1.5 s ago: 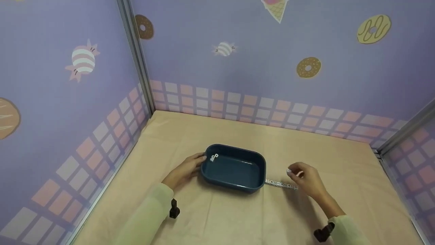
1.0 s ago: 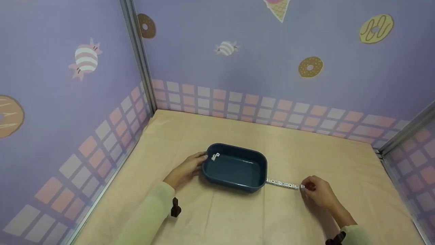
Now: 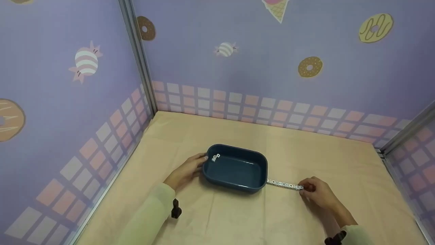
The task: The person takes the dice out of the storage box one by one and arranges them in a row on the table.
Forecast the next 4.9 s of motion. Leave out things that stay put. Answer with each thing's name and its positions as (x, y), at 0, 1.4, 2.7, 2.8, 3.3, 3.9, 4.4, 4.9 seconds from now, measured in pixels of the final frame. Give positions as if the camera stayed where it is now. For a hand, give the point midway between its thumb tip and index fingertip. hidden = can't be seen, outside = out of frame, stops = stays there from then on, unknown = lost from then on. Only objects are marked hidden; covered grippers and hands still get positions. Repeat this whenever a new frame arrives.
small white die: (213, 160) (213, 160) hidden hidden hidden (214, 165) (244, 163) (298, 179)
right hand: (297, 186) (261, 157) (211, 157) (212, 158) (211, 158) (212, 161) (241, 161) (294, 177)

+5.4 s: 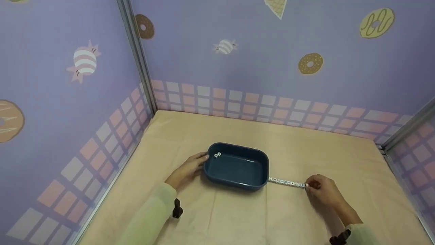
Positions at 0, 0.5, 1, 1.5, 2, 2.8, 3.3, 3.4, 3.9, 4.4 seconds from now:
small white die: (216, 156) (216, 156) (216, 156) (216, 156) (216, 156) (217, 160) (217, 162) (218, 163) (255, 168) (310, 180)
right hand: (303, 184) (302, 184) (300, 182) (268, 156) (224, 147) (213, 155) (215, 159) (215, 159) (251, 167) (305, 179)

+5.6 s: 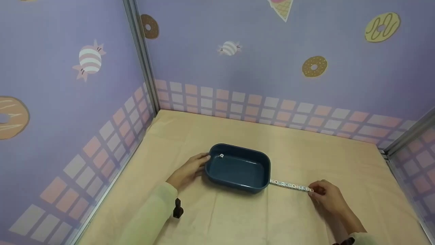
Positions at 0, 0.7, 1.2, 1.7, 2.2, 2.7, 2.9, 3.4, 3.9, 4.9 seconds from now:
small white die: (222, 156) (222, 156) (222, 156) (222, 156) (224, 160) (226, 165) (243, 166) (303, 174) (319, 191) (315, 191)
right hand: (306, 188) (305, 187) (273, 161) (228, 152) (219, 156) (223, 162) (241, 164) (300, 173) (315, 189) (310, 189)

